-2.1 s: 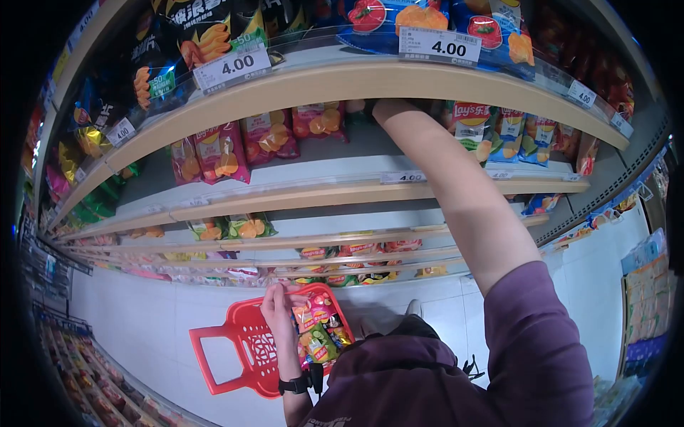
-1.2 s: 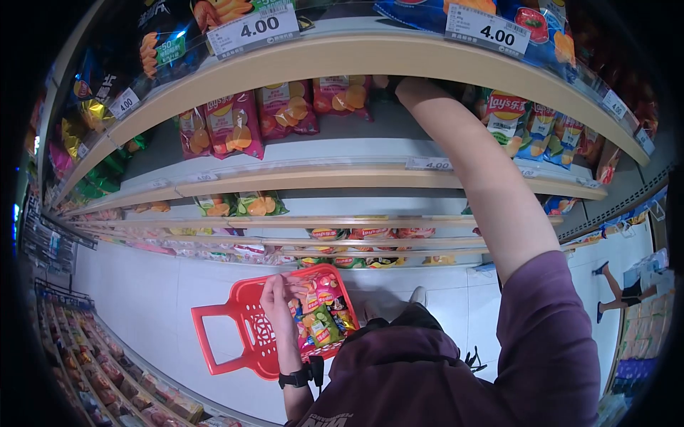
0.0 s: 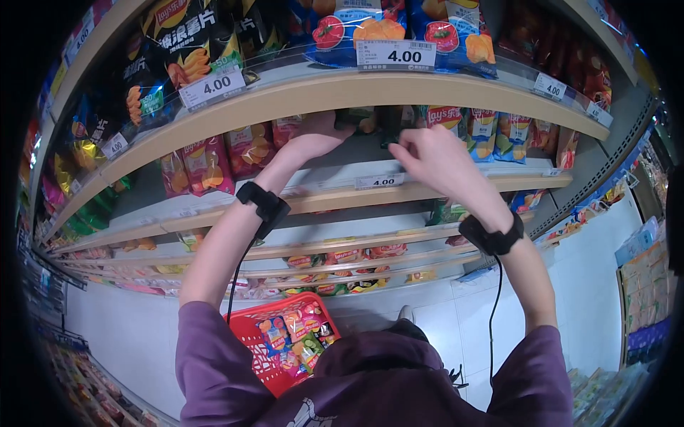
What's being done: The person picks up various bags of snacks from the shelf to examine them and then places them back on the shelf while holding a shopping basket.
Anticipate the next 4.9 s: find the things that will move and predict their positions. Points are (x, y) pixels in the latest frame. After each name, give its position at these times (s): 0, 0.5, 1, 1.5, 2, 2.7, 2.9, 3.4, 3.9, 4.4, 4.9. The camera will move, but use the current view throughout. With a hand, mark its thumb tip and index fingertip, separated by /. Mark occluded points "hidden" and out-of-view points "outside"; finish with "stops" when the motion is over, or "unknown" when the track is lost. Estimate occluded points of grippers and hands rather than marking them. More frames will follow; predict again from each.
left hand: (354, 128)/(341, 107) (381, 107)/(375, 86) (382, 109)/(370, 89) (380, 103)/(366, 85) (375, 197)/(376, 175) (300, 386)/(298, 386) (313, 383)/(309, 384) (341, 354)/(338, 353) (304, 413)/(298, 414) (304, 389)/(301, 384) (209, 364)/(208, 360)
right hand: (397, 145)/(408, 149) (419, 146)/(411, 136) (414, 150)/(407, 144) (415, 149)/(409, 146) (452, 174)/(451, 170) (474, 342)/(471, 343) (468, 361)/(467, 361) (444, 367)/(444, 365) outside (418, 422)/(418, 420) (353, 391)/(355, 388)

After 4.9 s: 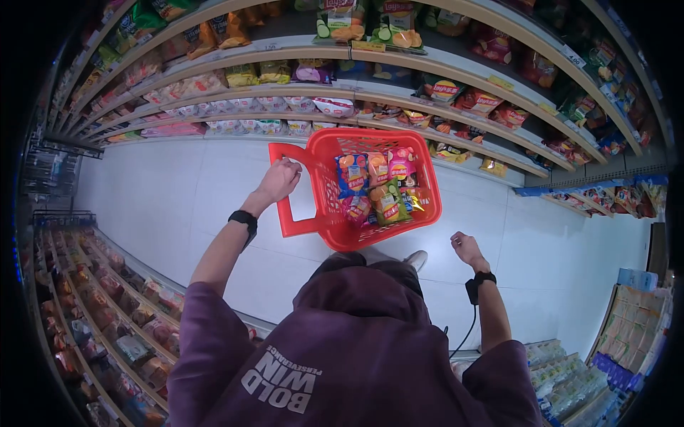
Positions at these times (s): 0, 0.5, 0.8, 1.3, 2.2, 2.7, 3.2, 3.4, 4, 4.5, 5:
red shopping basket: (372, 188) (369, 183) (369, 177) (365, 172) (371, 163) (346, 192) (209, 332) stops
light green cucumber Lay's chip bag: (389, 203) (389, 203) (389, 203) (389, 202) (392, 205) (344, 170) (278, 109) (262, 134) (252, 158) (266, 193) (261, 203)
left hand: (301, 179)/(298, 174) (300, 195)/(297, 188) (297, 195)/(298, 188) (294, 195)/(298, 186) (303, 195)/(296, 189) (306, 176)/(298, 156) (233, 130)/(251, 118) (208, 149)/(237, 146) (206, 186)/(228, 180) (212, 186)/(237, 180) (203, 186)/(230, 179)
right hand: (455, 243)/(454, 241) (446, 265)/(445, 265) (413, 208)/(412, 207) (383, 204)/(381, 187) (396, 214)/(404, 204) (368, 174)/(380, 167) (390, 110)/(365, 100) (379, 126)/(355, 121) (350, 157)/(349, 171) (356, 172)/(357, 185) (355, 165)/(359, 178)

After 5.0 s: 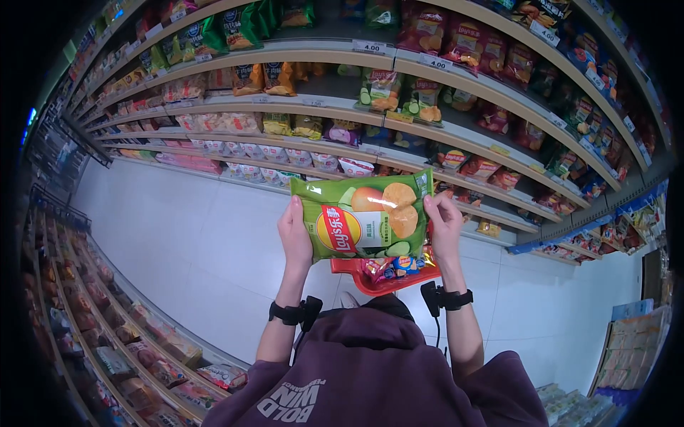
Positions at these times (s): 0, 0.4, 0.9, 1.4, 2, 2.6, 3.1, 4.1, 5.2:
light green cucumber Lay's chip bag: (361, 217) (363, 226) (362, 231) (361, 230) (362, 238) (363, 222) (394, 204) (361, 242) (371, 225)
left hand: (294, 199)/(315, 201) (296, 205)/(314, 206) (292, 204)/(310, 203) (294, 201)/(309, 209) (356, 205)/(355, 191) (361, 257)/(356, 227) (344, 244)/(339, 229) (325, 233)/(320, 232) (378, 255)/(370, 215)
right hand: (428, 199)/(428, 209) (424, 200)/(425, 201) (426, 199)/(428, 202) (430, 203)/(433, 202) (363, 255)/(367, 223) (379, 224)/(383, 205) (412, 215)/(408, 202) (415, 219)/(410, 221) (373, 199)/(377, 195)

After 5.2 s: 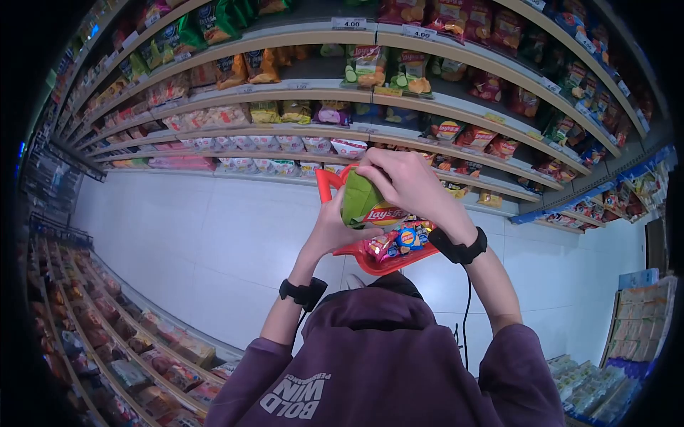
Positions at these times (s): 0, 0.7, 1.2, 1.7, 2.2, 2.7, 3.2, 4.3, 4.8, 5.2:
red shopping basket: (393, 230) (393, 230) (406, 210) (427, 217) (475, 240) (509, 250) (503, 223) (498, 174) stops
light green cucumber Lay's chip bag: (367, 201) (307, 219) (266, 238) (241, 220) (279, 233) (351, 238) (406, 170) (431, 117) (438, 113) (439, 114)
left hand: (378, 232)/(366, 192) (284, 228)/(297, 218) (239, 253)/(256, 234) (223, 247)/(235, 222) (255, 260)/(272, 229) (318, 257)/(333, 230) (402, 172)/(392, 163) (427, 125)/(416, 112) (435, 116)/(429, 111) (437, 119)/(432, 111)
right hand: (365, 173)/(369, 168) (360, 207)/(367, 202) (319, 213)/(328, 217) (348, 242)/(361, 249) (381, 260)/(388, 265) (427, 251)/(433, 251) (453, 226)/(461, 226) (440, 123)/(443, 127) (455, 114)/(448, 118) (461, 114)/(450, 117)

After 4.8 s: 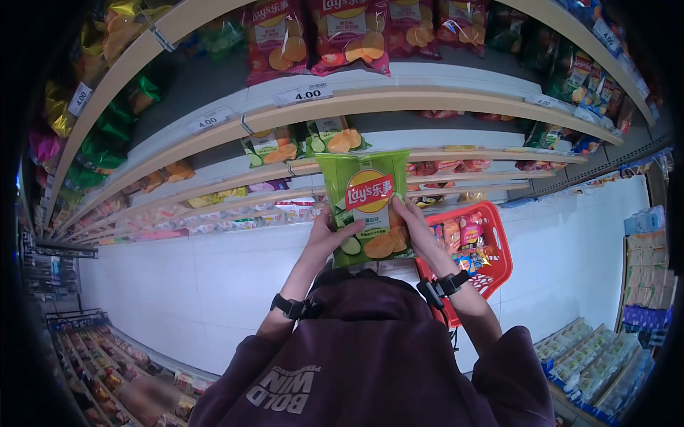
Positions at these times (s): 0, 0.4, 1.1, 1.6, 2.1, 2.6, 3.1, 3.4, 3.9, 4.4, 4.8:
light green cucumber Lay's chip bag: (367, 208) (368, 205) (363, 207) (378, 209) (415, 201) (422, 198) (418, 141) (393, 129) stops
light green cucumber Lay's chip bag: (333, 136) (333, 136) (333, 136) (333, 136) (334, 136) (344, 135) (321, 195) (314, 202) (317, 199) (368, 200) (372, 195)
left hand: (361, 223)/(354, 205) (365, 222)/(358, 203) (364, 216)/(357, 205) (357, 209)/(345, 191) (340, 138)/(311, 132) (336, 126)/(329, 126) (317, 224)/(311, 204) (313, 233)/(307, 214) (322, 233)/(315, 214) (364, 231)/(348, 198) (359, 236)/(343, 203)
right hand: (392, 201)/(387, 192) (402, 190)/(390, 188) (376, 225)/(386, 198) (384, 227)/(391, 209) (418, 221)/(425, 205) (423, 216)/(430, 200) (421, 152)/(429, 140) (403, 117)/(401, 113) (418, 125)/(429, 118) (371, 165)/(374, 156) (381, 152)/(384, 154)

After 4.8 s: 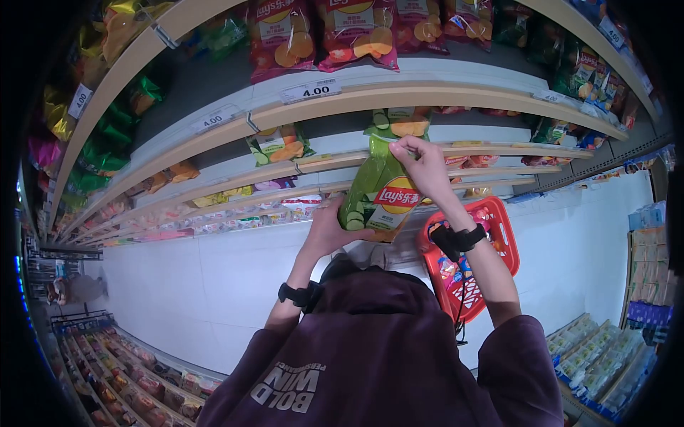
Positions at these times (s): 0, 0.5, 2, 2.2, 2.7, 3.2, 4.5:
light green cucumber Lay's chip bag: (382, 192) (374, 200) (366, 200) (365, 203) (369, 202) (354, 206) (329, 208)
left hand: (369, 234)/(352, 201) (373, 223)/(366, 198) (366, 222)/(362, 202) (366, 224)/(361, 204) (370, 218)/(365, 202) (359, 227)/(352, 207) (337, 230)/(329, 211)
right hand: (391, 149)/(394, 151) (412, 160)/(416, 156) (391, 197)/(392, 189) (396, 191)/(400, 182) (391, 211)/(401, 191) (404, 171)/(412, 160) (406, 134)/(426, 120)

